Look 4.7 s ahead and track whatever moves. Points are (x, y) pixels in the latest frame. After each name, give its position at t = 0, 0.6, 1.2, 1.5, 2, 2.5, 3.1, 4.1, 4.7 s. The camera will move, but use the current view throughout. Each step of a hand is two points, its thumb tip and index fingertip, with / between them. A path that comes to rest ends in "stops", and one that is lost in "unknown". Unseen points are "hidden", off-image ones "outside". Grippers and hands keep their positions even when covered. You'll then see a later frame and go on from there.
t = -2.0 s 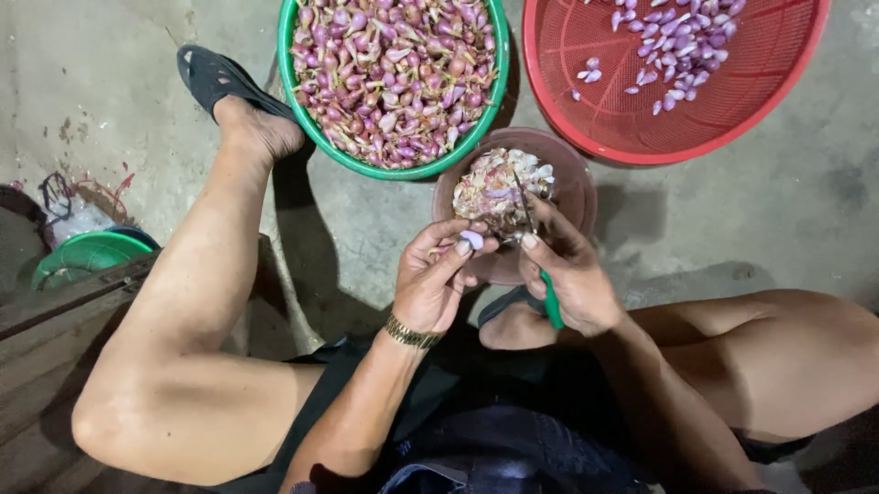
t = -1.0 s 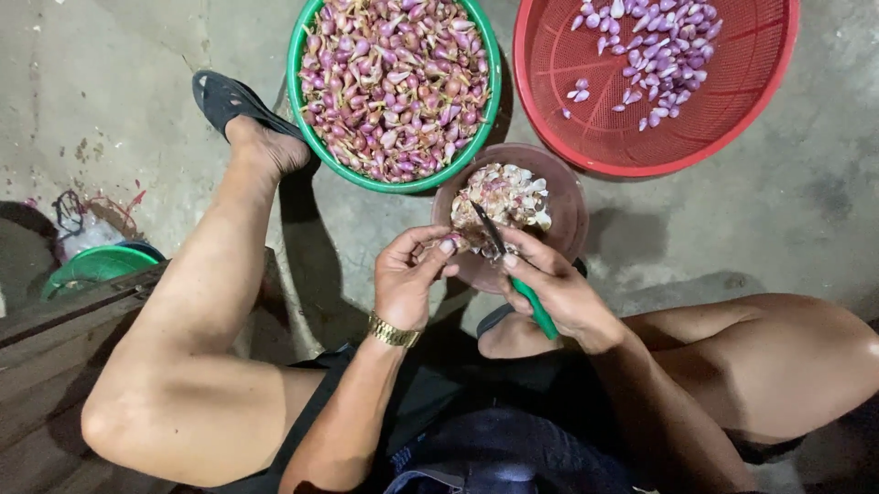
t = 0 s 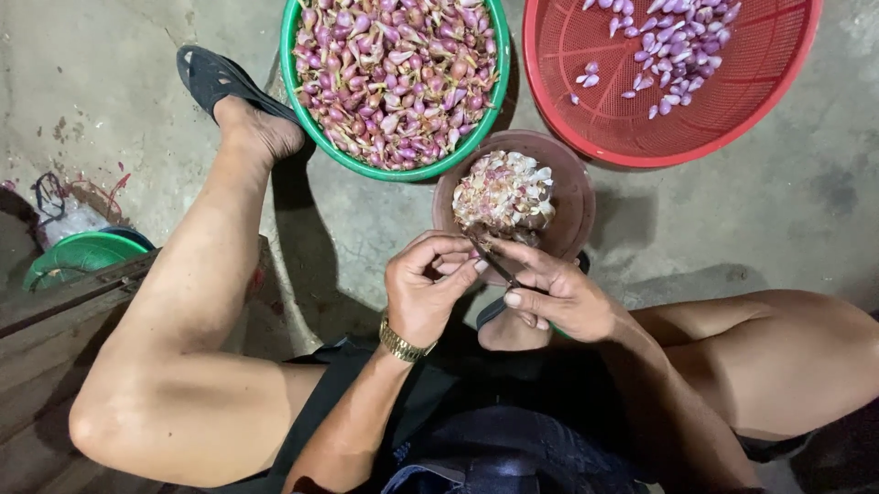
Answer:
green-handled knife: (512, 283) (525, 279) (516, 284) (515, 283) (526, 274) (519, 288) (526, 285) (518, 286) (529, 271)
left hand: (482, 264)/(472, 245) (483, 263)/(482, 232) (467, 254)/(458, 238) (485, 263)/(472, 247) (485, 263)/(487, 243) (477, 265)/(469, 243) (481, 263)/(476, 232) (474, 262)/(465, 238) (461, 257)/(461, 236)
right hand: (510, 299)/(492, 243) (517, 277)/(510, 241) (514, 297)/(500, 241) (512, 298)/(499, 240) (517, 274)/(513, 235) (515, 303)/(494, 247) (519, 288)/(507, 243) (511, 292)/(495, 245) (519, 269)/(514, 225)

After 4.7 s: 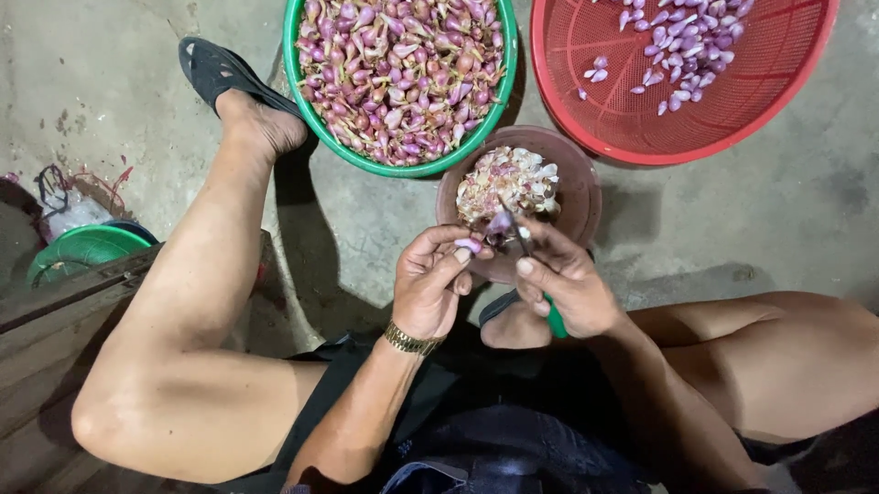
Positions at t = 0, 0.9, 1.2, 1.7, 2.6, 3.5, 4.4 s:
green-handled knife: (533, 268) (541, 268) (543, 268) (543, 262) (540, 244) (543, 251) (503, 274)
small purple shallot: (468, 246) (503, 213) (502, 213) (500, 210) (494, 208) (567, 130) hidden
left hand: (464, 253)/(465, 232) (499, 225)/(489, 205) (504, 223)/(491, 206) (500, 221)/(489, 204) (489, 220)/(488, 197) (562, 149)/(553, 99) (271, 125)/(265, 116)
right hand: (522, 266)/(518, 221) (534, 261)/(527, 206) (531, 259)/(520, 215) (530, 257)/(520, 209) (532, 239)/(526, 196) (534, 211)/(527, 207) (473, 268)/(479, 277)

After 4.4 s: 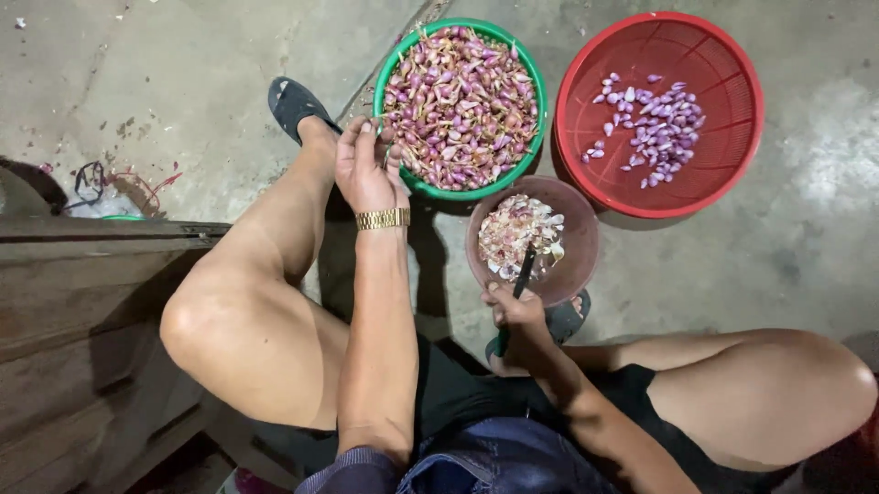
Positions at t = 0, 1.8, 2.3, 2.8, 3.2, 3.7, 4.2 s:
green-handled knife: (516, 292) hidden hidden hidden (666, 226) (587, 212) hidden
left hand: (367, 124)/(361, 119) (312, 295)/(314, 290) (523, 273)/(523, 265) (343, 286)/(354, 277) (391, 175)/(399, 136) (502, 225)/(501, 221) (475, 137)/(471, 133)

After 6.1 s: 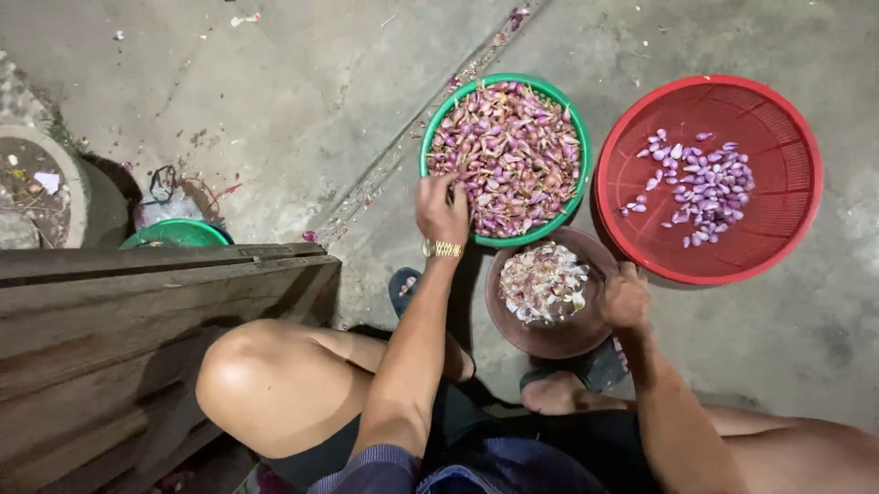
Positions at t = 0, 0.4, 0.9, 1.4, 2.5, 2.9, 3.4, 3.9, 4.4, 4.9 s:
green-handled knife: hidden (602, 304) (566, 334) (580, 354) (578, 357) (584, 365) (575, 356) (575, 360) (587, 358) (591, 355)
small purple shallot: hidden hidden hidden (545, 308) (546, 329) (550, 326) (539, 318) (558, 328) (544, 318) (547, 315)
left hand: (458, 184)/(456, 177) (474, 175)/(463, 173) (470, 162)/(464, 148) (537, 311)/(539, 290) (553, 337)/(544, 319) (550, 338)/(546, 314) (540, 323)/(532, 306) (559, 332)/(556, 320) (532, 319)/(540, 308) (539, 319)/(543, 300)
right hand: (609, 283)/(615, 276) (592, 299)/(599, 320) (565, 326)/(557, 293) (590, 339)/(568, 309) (573, 366)/(560, 316) (574, 355)/(567, 320) (570, 368)/(566, 317) (570, 357)/(564, 326) (578, 343)/(578, 317) (581, 339)/(584, 313)

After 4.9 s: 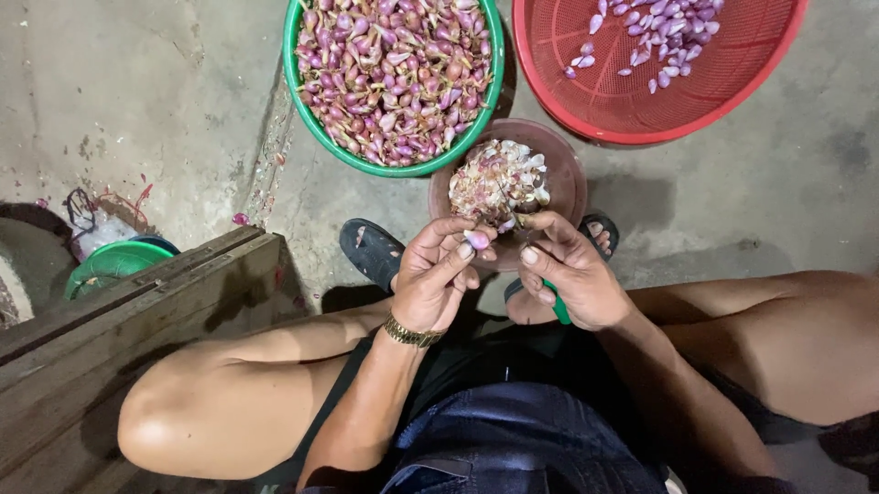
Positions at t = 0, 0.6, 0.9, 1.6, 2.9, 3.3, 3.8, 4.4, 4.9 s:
green-handled knife: (540, 268) (511, 274) (525, 273) (522, 271) (521, 275) (528, 271) (520, 272) (523, 271) (535, 250)
left hand: (467, 247)/(469, 222) (476, 255)/(465, 236) (480, 255)/(469, 229) (483, 256)/(473, 229) (483, 252)/(474, 230) (475, 247)/(463, 225) (484, 254)/(464, 238) (482, 255)/(468, 233) (470, 235)/(465, 222)
right hand: (526, 251)/(522, 221) (512, 285)/(491, 238) (520, 278)/(500, 228) (516, 272)/(493, 224) (515, 273)/(493, 228) (518, 279)/(503, 211) (512, 279)/(492, 229) (514, 273)/(490, 223) (525, 233)/(516, 193)

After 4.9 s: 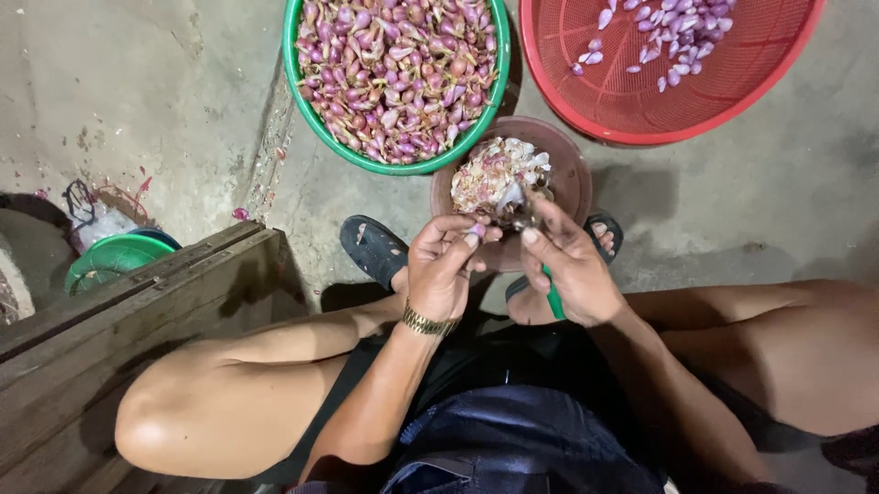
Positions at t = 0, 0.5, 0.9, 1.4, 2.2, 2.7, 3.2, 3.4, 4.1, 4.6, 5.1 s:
green-handled knife: (540, 251) (568, 219) (572, 214) (537, 232) (514, 235) (512, 266) (505, 273) (508, 271) (516, 260) (528, 253) (512, 268)
small purple shallot: hidden hidden hidden hidden (448, 180) (467, 232) (461, 242) (470, 246) (482, 232) (468, 233) (477, 244)
left hand: (474, 235)/(469, 222) (474, 204)/(443, 197) (466, 214)/(457, 211) (398, 130)/(391, 117) (437, 181)/(432, 155) (463, 243)/(455, 219) (469, 252)/(455, 229) (473, 254)/(460, 232) (479, 238)/(474, 220) (466, 237)/(462, 216) (481, 249)/(470, 236)
right hand: (529, 233)/(522, 193) (567, 183)/(556, 211) (539, 199)/(544, 207) (517, 217)/(515, 173) (514, 232)/(496, 196) (505, 271)/(482, 220) (502, 289)/(480, 232) (503, 283)/(480, 233) (512, 258)/(500, 226) (518, 252)/(504, 213) (506, 277)/(490, 231)

